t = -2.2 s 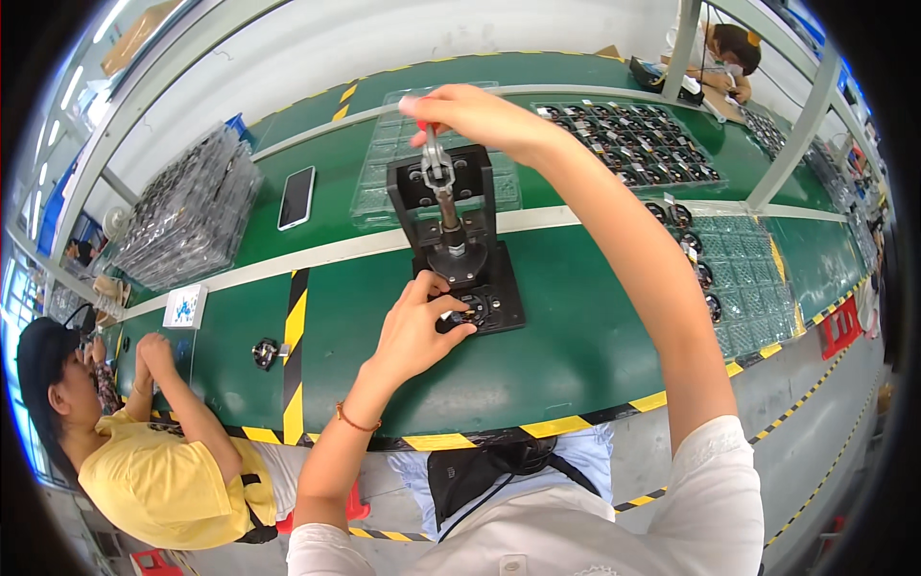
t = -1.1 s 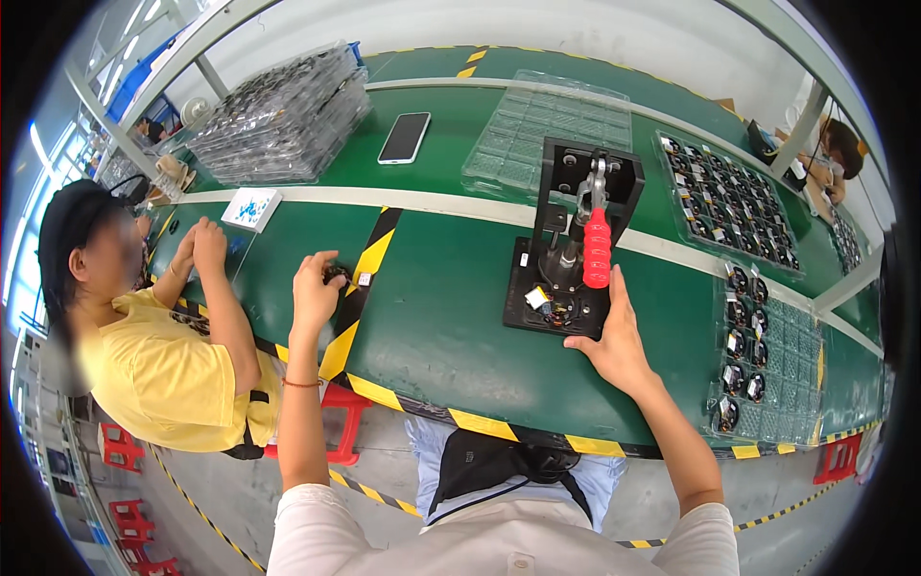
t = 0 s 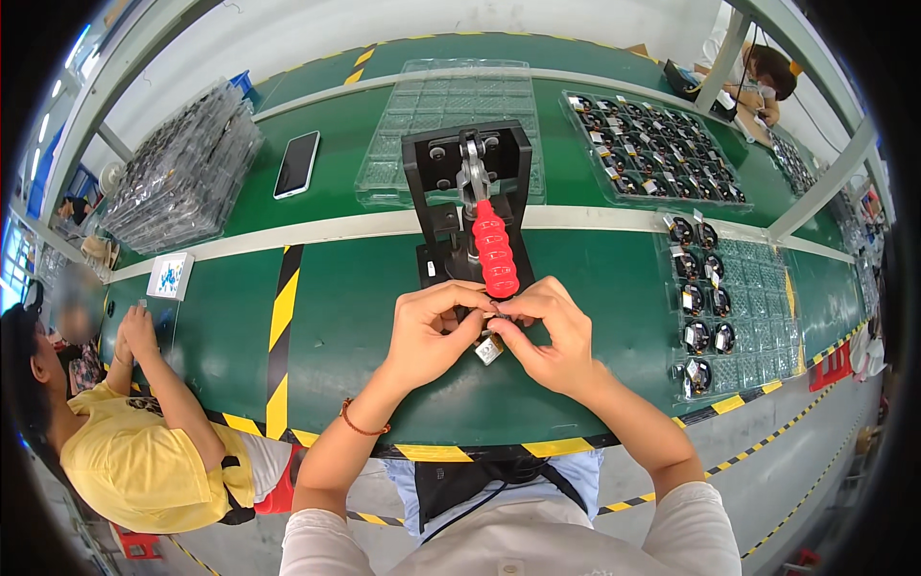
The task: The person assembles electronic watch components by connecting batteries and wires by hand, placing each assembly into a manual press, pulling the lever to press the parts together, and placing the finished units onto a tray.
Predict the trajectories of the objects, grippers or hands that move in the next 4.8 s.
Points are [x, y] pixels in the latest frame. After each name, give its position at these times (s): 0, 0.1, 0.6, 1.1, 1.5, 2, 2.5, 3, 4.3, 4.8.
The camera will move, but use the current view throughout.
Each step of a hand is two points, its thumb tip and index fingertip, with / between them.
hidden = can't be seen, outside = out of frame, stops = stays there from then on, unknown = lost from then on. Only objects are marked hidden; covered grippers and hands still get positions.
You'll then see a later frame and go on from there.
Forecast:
red-handled press lever: [494, 251] [494, 251] [494, 251] [494, 251] [494, 251] [494, 251] [494, 251] [494, 256] [439, 86] [439, 86]
round black watch assembly: [484, 309] [484, 309] [484, 309] [484, 309] [484, 309] [484, 309] [484, 309] [484, 309] [708, 332] [726, 373]
round black watch assembly: [482, 317] [479, 320] [480, 313] [478, 311] [477, 313] [480, 312] [481, 313] [362, 284] [467, 310] [474, 311]
left hand: [479, 313]/[489, 307] [479, 315]/[488, 308] [483, 304]/[490, 295] [481, 308]/[481, 284] [480, 313]/[482, 291] [478, 310]/[481, 296] [484, 310]/[489, 292] [349, 274]/[353, 240] [458, 328]/[447, 303] [472, 330]/[466, 301]
right hand: [494, 322]/[504, 307] [494, 321]/[502, 308] [500, 314]/[509, 302] [498, 313]/[501, 297] [506, 320]/[496, 303] [504, 325]/[496, 310] [495, 318]/[505, 298] [455, 253]/[469, 210] [690, 350]/[704, 309] [724, 347]/[735, 294]

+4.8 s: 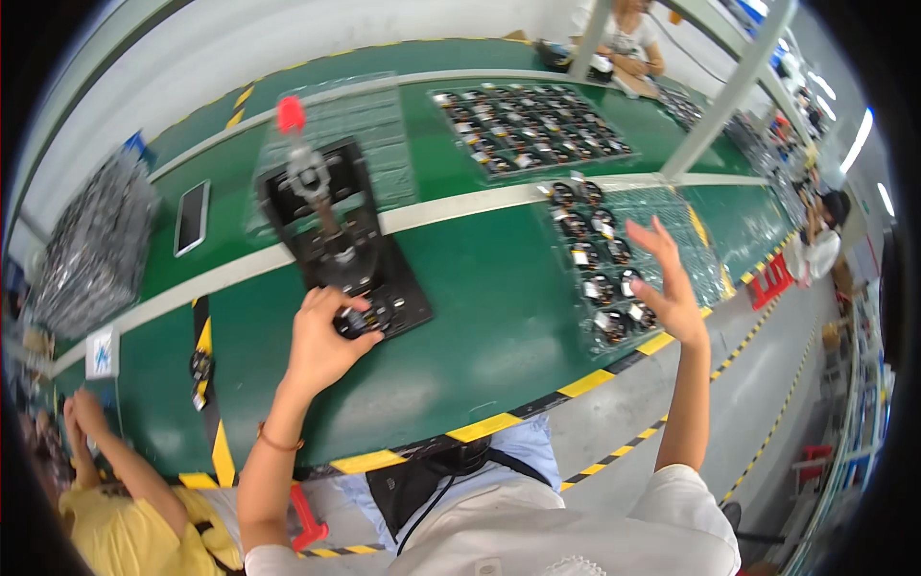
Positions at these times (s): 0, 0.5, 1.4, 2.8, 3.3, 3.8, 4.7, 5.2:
red-handled press lever: [291, 117] [298, 107] [362, 267] stops
round black watch assembly: [202, 366] [202, 366] [210, 366] [374, 338] [375, 333] stops
left hand: [372, 338]/[358, 313] [379, 336]/[368, 309] [212, 369]/[189, 344] [390, 341]/[380, 339] [378, 328]/[383, 332] [360, 301]/[378, 296] [377, 321]/[377, 302] [379, 323]/[377, 305]
right hand: [628, 290]/[625, 238] [278, 123]/[279, 123] [435, 255]/[423, 213] [396, 339]/[393, 324] [395, 333]/[393, 321] [396, 323]/[396, 310] [393, 324]/[390, 313] [395, 331]/[393, 322]

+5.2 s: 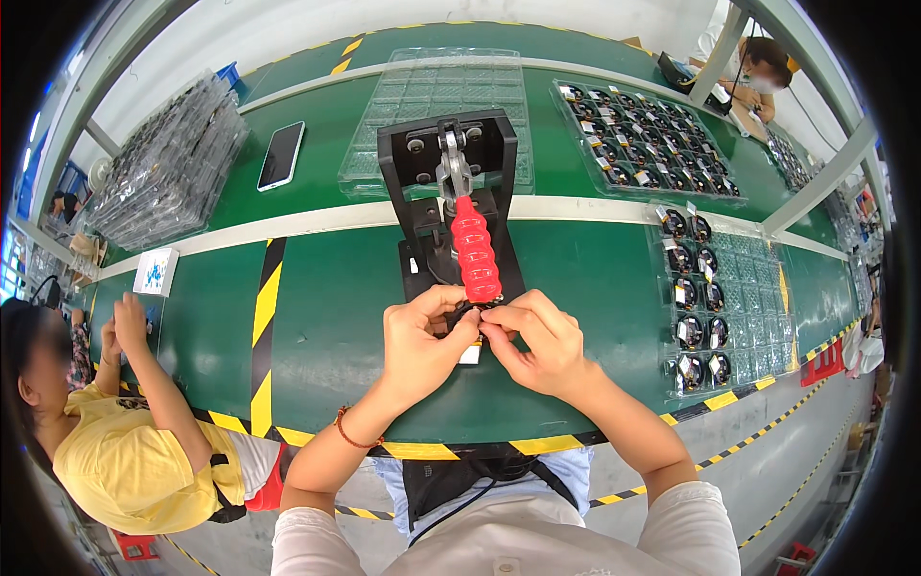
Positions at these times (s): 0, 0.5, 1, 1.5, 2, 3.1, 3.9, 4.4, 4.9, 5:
red-handled press lever: [475, 251] [475, 251] [475, 251] [475, 251] [475, 251] [452, 51] [431, 71] stops
round black watch assembly: [466, 307] [466, 307] [466, 307] [466, 307] [466, 307] [466, 307] [488, 305] [748, 364] stops
round black watch assembly: [466, 320] [467, 318] [469, 319] [472, 317] [473, 317] [406, 339] [337, 356] [435, 330] [460, 308] [461, 311]
left hand: [475, 312]/[477, 293] [475, 313]/[480, 294] [476, 315]/[482, 298] [477, 314]/[485, 296] [474, 315]/[482, 298] [419, 334]/[426, 310] [315, 321]/[325, 311] [416, 355]/[408, 318] [451, 329]/[452, 297] [455, 330]/[456, 300]
right hand: [490, 324]/[493, 316] [488, 325]/[494, 318] [484, 334]/[490, 326] [486, 328]/[493, 317] [486, 331]/[498, 317] [384, 49]/[427, 68] [482, 328]/[482, 278] [743, 381]/[756, 340] [690, 274]/[685, 218] [639, 230]/[622, 169]

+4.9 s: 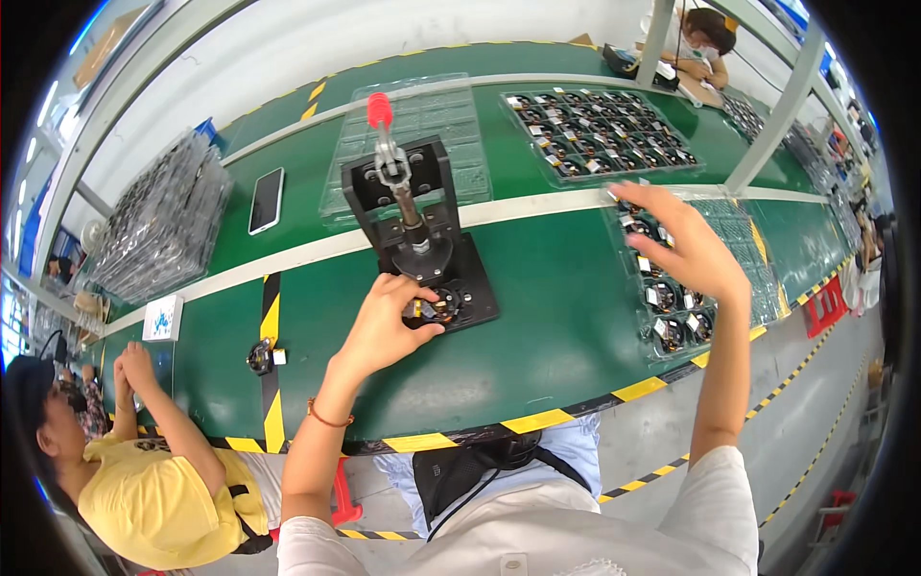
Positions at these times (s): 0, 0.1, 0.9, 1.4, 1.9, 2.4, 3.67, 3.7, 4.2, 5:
red-handled press lever: [378, 112] [378, 112] [386, 104] [423, 271] [419, 252] stops
round black watch assembly: [262, 357] [262, 357] [262, 357] [262, 357] [273, 359] [417, 320] [434, 310] stops
left hand: [435, 331]/[432, 301] [439, 331]/[435, 304] [448, 330]/[441, 307] [445, 326]/[438, 305] [272, 371]/[260, 347] [424, 318]/[425, 282] [440, 307]/[447, 287] [441, 308]/[449, 290] [445, 307]/[454, 306] [444, 305]/[447, 286]
right hand: [640, 240]/[623, 190] [578, 209]/[551, 160] [351, 117]/[375, 108] [426, 269]/[410, 281] [514, 256]/[500, 234] [470, 339]/[441, 343] [465, 324]/[460, 314] [465, 323]/[460, 313] [464, 320]/[458, 309] [466, 308]/[461, 297]

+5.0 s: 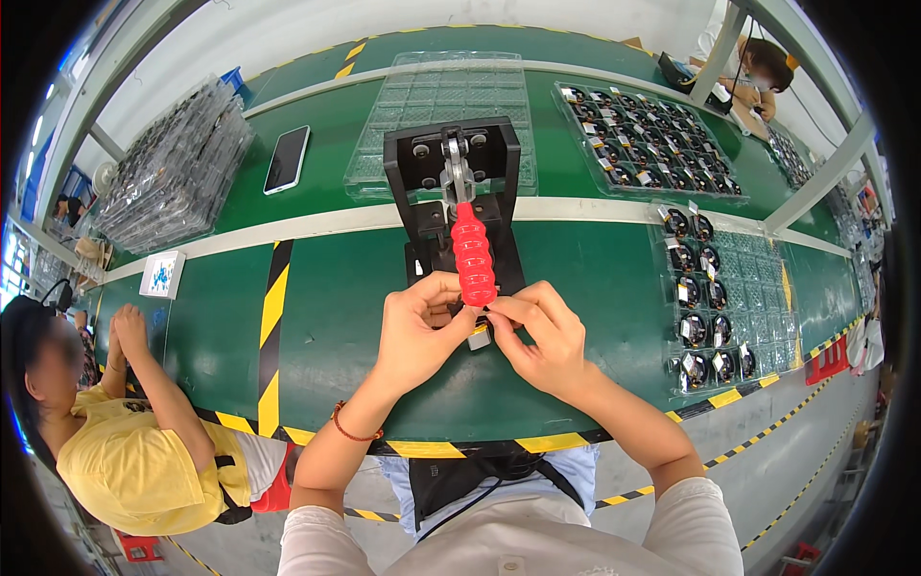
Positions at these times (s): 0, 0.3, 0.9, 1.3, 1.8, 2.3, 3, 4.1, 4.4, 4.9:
red-handled press lever: [473, 256] [473, 256] [473, 256] [473, 256] [492, 153] [445, 75] [445, 75] [437, 76] [443, 61] [472, 277]
round black watch assembly: [483, 320] [483, 320] [483, 320] [483, 320] [483, 320] [482, 316] [732, 301] [747, 337] stops
round black watch assembly: [472, 317] [469, 317] [471, 322] [458, 307] [419, 271] [390, 320] [452, 306] [468, 304] [467, 305] [458, 308]
left hand: [474, 307]/[481, 286] [474, 308]/[480, 290] [477, 308]/[481, 294] [466, 300]/[470, 264] [420, 277]/[406, 249] [384, 318]/[372, 293] [438, 328]/[436, 286] [466, 327]/[464, 286] [462, 329]/[454, 299] [462, 326]/[454, 306]
right hand: [497, 313]/[496, 302] [495, 318]/[493, 304] [495, 322]/[491, 313] [520, 279]/[518, 250] [400, 153]/[446, 161] [482, 317]/[488, 283] [715, 320]/[725, 282] [417, 65]/[425, 56] [409, 110]/[412, 28] [471, 270]/[452, 278]

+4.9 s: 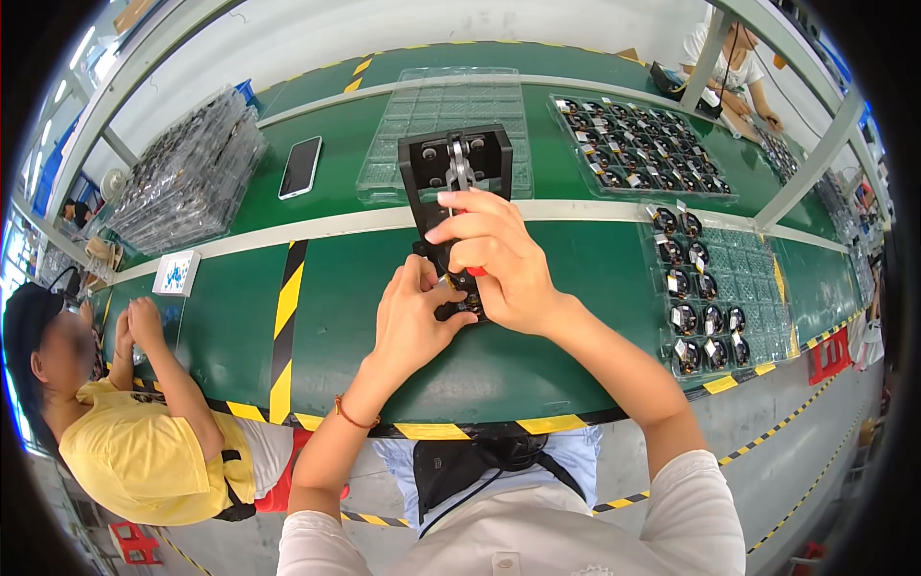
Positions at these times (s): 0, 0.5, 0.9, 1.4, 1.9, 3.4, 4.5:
red-handled press lever: [473, 256] [477, 238] stops
round black watch assembly: hidden hidden [255, 330] [255, 330] hidden [471, 296] [475, 296]
left hand: [466, 316]/[459, 298] [522, 455]/[485, 389] [623, 486]/[569, 475] unknown
right hand: [473, 256]/[457, 260] [543, 255]/[531, 242] [536, 259]/[525, 252] [855, 447]/[830, 481] [740, 542]/[727, 545] [511, 328]/[492, 320] [497, 306]/[500, 294]

